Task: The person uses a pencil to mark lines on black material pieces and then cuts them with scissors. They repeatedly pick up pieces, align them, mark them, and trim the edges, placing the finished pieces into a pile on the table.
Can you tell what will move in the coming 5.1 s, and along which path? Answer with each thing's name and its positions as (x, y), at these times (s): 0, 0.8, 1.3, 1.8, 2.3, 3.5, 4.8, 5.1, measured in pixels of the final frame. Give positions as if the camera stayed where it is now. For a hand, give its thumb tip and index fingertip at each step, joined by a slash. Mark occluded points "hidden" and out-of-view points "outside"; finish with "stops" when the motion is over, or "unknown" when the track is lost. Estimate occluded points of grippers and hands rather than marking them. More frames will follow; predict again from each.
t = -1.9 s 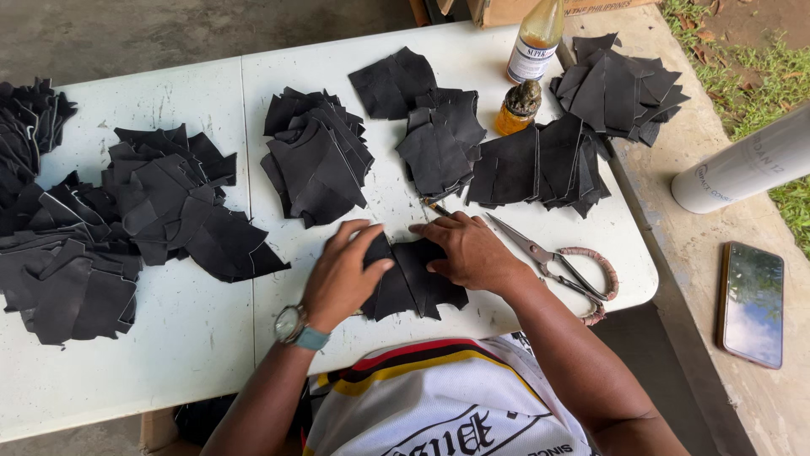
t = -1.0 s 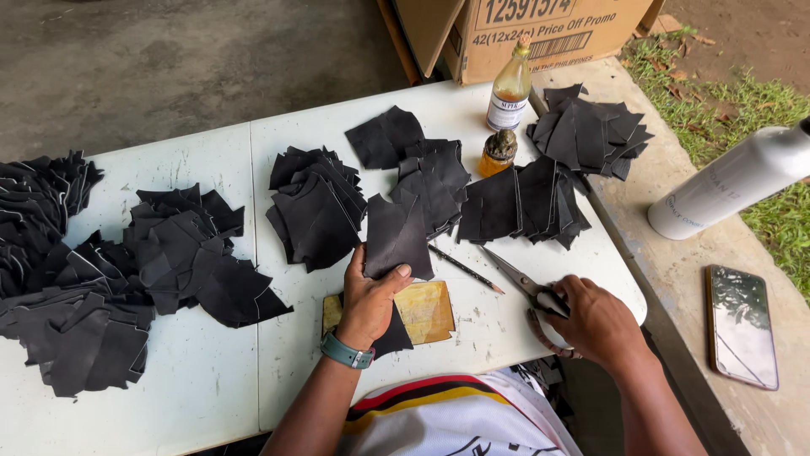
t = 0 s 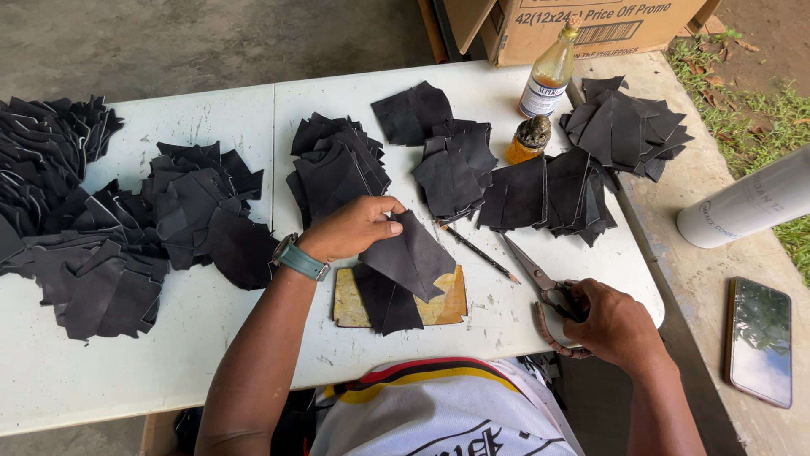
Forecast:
large scissors with wrapped handles: (543, 281) (539, 268) (535, 256) stops
black angular template piece: (387, 301) (387, 301) (387, 301) (387, 301) (387, 301) (387, 301) (390, 282) (392, 278)
black notched leather piece: (409, 256) (410, 301) (408, 306) (409, 301) (404, 301) (326, 247) (286, 280) (286, 280)
black notched leather piece: (449, 181) (447, 180) (475, 179) (494, 212) (530, 247) (327, 193) (318, 248) (318, 248)
black notched leather piece: hidden hidden hidden (447, 164) (447, 164) (447, 143) (480, 338) (482, 334)
left hand: (401, 228)/(406, 215) (398, 288)/(409, 268) (397, 291)/(409, 268) (396, 293)/(406, 273) (394, 293)/(405, 275) (307, 228)/(314, 211) (385, 330)/(383, 238) (371, 290)/(345, 216)
right hand: (572, 326)/(576, 295) (454, 196)/(477, 162) (485, 189)/(489, 170) (504, 197)/(499, 183) (517, 228)/(507, 215) (461, 149)/(467, 132) (486, 326)/(448, 310) (487, 320)/(447, 298)

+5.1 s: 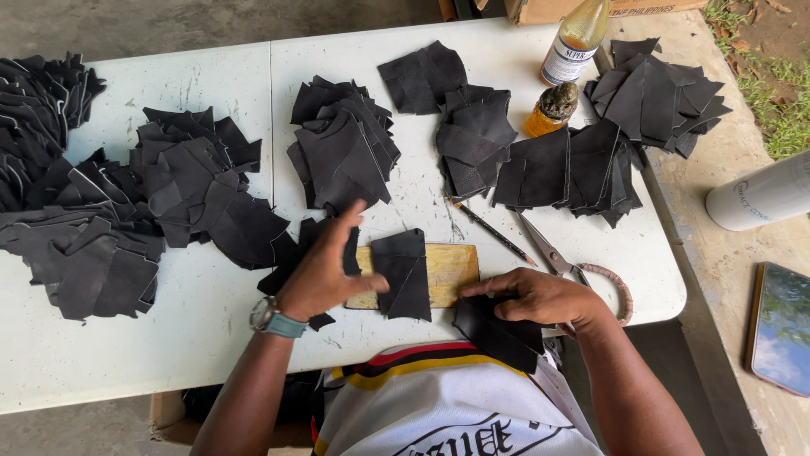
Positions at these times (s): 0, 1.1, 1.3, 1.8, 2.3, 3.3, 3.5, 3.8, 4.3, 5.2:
black angular template piece: (402, 274) (402, 274) (402, 274) (402, 274) (402, 274) (407, 259) (414, 255) (414, 275) stops
black notched leather piece: (290, 272) (326, 257) (326, 249) (272, 145) (426, 143) stops
black notched leather piece: (499, 332) (483, 282) (482, 283) (487, 298) (499, 295) (475, 270) (462, 277) (461, 270) stops
left hand: (381, 284)/(354, 203) (368, 310)/(338, 245) (351, 293)/(334, 254) (265, 159)/(262, 135) (416, 234)/(398, 188) (408, 314)/(405, 242) (436, 280)/(424, 231) (442, 242)/(442, 226) (443, 235)/(442, 228) (448, 234)/(445, 229)
right hand: (504, 317)/(461, 293) (504, 294)/(482, 237) (503, 295)/(483, 238) (517, 311)/(486, 250) (529, 309)/(505, 252) (498, 267)/(489, 246) (482, 267)/(480, 254) (509, 267)/(493, 234) (516, 251)/(507, 226) (514, 251)/(505, 229)

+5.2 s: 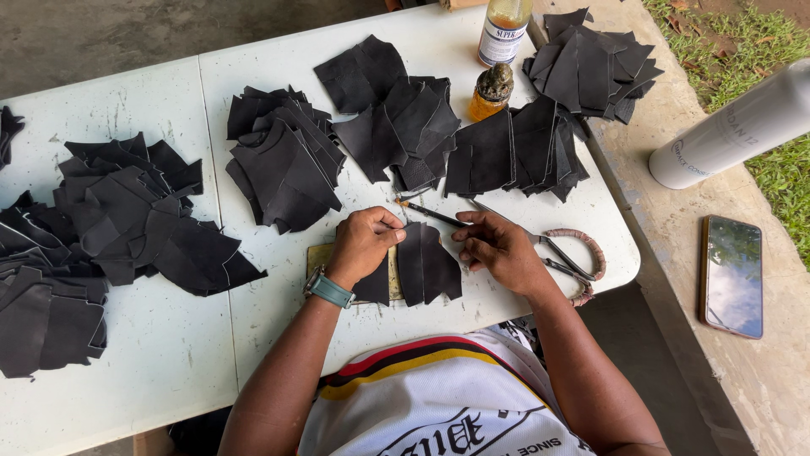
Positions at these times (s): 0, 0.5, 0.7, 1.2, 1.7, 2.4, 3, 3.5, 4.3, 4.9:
black angular template piece: (373, 279) (375, 282) (376, 283) (376, 282) (376, 279) (380, 264) (385, 265) (380, 262) (379, 268) (381, 270)
black notched leather piece: (427, 265) (424, 265) (425, 265) (425, 263) (417, 266) (388, 265) (393, 268) (386, 274) (388, 278) (384, 282)
left hand: (403, 232)/(400, 227) (405, 232)/(400, 229) (405, 233)/(400, 228) (405, 232)/(400, 229) (405, 232)/(400, 228) (370, 236)/(366, 219) (375, 227)/(369, 215) (307, 203)/(308, 194) (375, 319)/(360, 283) (392, 271)/(385, 240)
right hand: (470, 241)/(458, 220) (460, 264)/(450, 231) (459, 311)/(440, 268) (468, 305)/(456, 284) (416, 287)/(416, 247) (419, 282)/(408, 239) (404, 279)/(405, 244) (404, 281)/(405, 244) (402, 286)/(403, 247) (399, 288)/(400, 249)

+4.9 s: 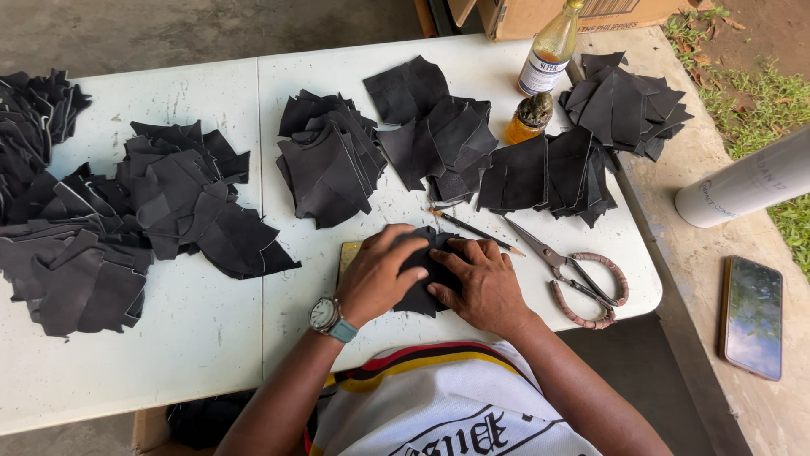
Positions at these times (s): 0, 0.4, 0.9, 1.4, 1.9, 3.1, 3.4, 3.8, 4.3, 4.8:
black pencil: (477, 232) (480, 231) (476, 234) (483, 213) (462, 225) (459, 251) (467, 268) (502, 250) stops
black angular template piece: (413, 272) (416, 273) (418, 270) (419, 270) (420, 270) (418, 267) (418, 263) (414, 270) (395, 270) (397, 270)
black notched leather piece: (448, 270) (470, 266) stops
left hand: (424, 274)/(419, 244) (426, 285)/(426, 258) (427, 284)/(426, 265) (431, 287)/(429, 260) (433, 289)/(430, 263) (431, 295)/(430, 258) (426, 295)/(428, 253) (424, 298)/(412, 239) (373, 252)/(378, 232) (368, 239)/(371, 227)
right hand: (430, 290)/(434, 253) (509, 246)/(504, 222) (505, 248)/(506, 233) (461, 243)/(462, 235) (444, 237)/(449, 232) (442, 281)/(444, 262) (450, 317)/(455, 306) (499, 291)/(514, 258) stops

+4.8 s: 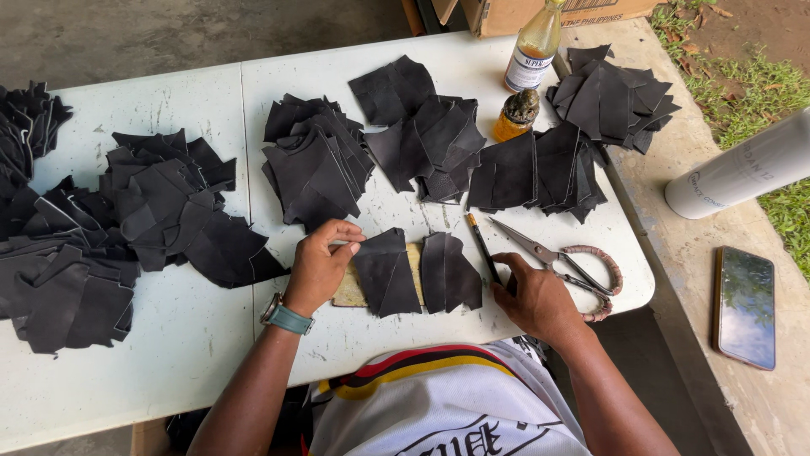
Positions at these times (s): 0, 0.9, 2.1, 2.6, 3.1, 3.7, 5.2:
black angular template piece: (386, 274) (394, 288) (379, 255) (374, 268) (375, 286) (371, 284) (392, 275)
black notched leather piece: (449, 272) (449, 272) (442, 239) (430, 254) (439, 264) (443, 269) (439, 271)
left hand: (356, 244)/(359, 232) (391, 279)/(409, 252) (362, 273)/(353, 261) (378, 255)/(361, 228) (409, 241)/(406, 228) (392, 232)/(387, 217) (376, 251)/(369, 236)
right hand: (494, 288)/(498, 259) (496, 288)/(499, 257) (458, 284)/(467, 252) (454, 296)/(447, 285) (489, 282)/(484, 263) (426, 299)/(429, 257) (429, 299)/(429, 241)

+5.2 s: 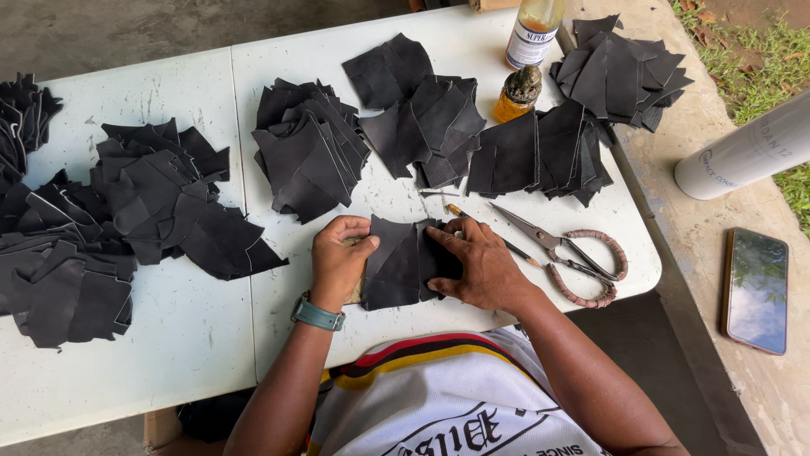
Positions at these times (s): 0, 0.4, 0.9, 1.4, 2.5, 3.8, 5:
large scissors with wrapped handles: (547, 241) (547, 241) (547, 241) (547, 241) (543, 242) (572, 229) (453, 220)
black angular template piece: (394, 263) (394, 260) (391, 262) (393, 261) (384, 277) (385, 295) (385, 295)
black notched leather piece: (439, 260) (435, 255) (432, 259) (432, 259) (434, 261) (385, 175) (402, 143)
left hand: (378, 240)/(371, 224) (375, 235)/(369, 226) (368, 308)/(334, 232) (375, 312)/(397, 279) (394, 270)/(404, 236) (416, 221)/(411, 192) (441, 195)/(436, 154)
right hand: (432, 288)/(431, 228) (413, 284)/(428, 224) (411, 286)/(419, 233) (411, 287)/(417, 234) (545, 262)/(540, 230) (576, 266)/(561, 266) (439, 263)/(450, 267)

